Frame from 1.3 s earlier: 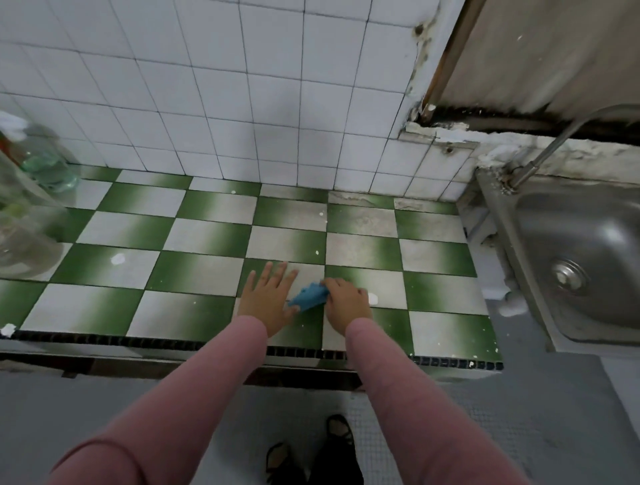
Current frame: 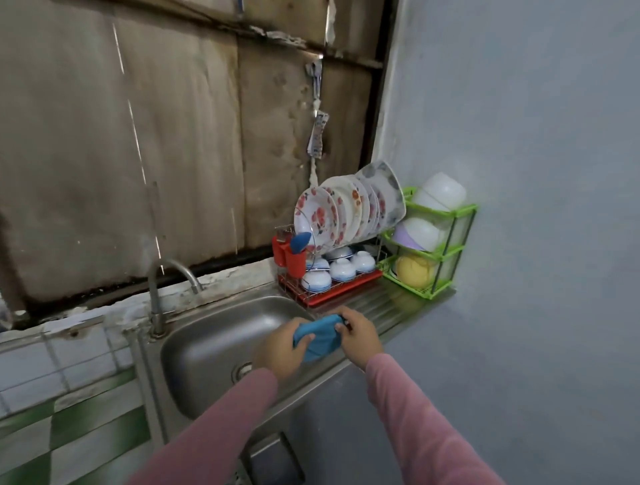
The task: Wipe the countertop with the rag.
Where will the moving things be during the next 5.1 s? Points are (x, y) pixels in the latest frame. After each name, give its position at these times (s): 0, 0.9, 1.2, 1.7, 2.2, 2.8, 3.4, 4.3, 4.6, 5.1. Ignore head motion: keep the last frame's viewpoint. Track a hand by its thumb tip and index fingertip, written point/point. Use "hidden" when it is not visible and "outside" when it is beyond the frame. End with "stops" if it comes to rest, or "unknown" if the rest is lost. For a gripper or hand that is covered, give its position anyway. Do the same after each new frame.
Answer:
blue rag: (320, 336) (356, 299) (355, 307) (356, 316) (355, 317) (354, 315) (353, 309) (351, 313) (351, 312) (346, 311)
left hand: (312, 333)/(314, 332) (352, 295)/(350, 294) (349, 302)/(349, 303) (364, 313)/(338, 306) (346, 310)/(341, 306) (339, 305)/(339, 307) (338, 303)/(335, 301) (355, 329)/(347, 329) (345, 309)/(339, 312) (346, 310)/(332, 309)
right hand: (340, 329)/(329, 323) (366, 290)/(357, 288) (363, 295)/(356, 297) (353, 302)/(352, 301) (355, 304)/(351, 299) (358, 310)/(353, 301) (343, 296)/(351, 290) (367, 327)/(363, 318) (354, 309)/(350, 308) (349, 300)/(344, 295)

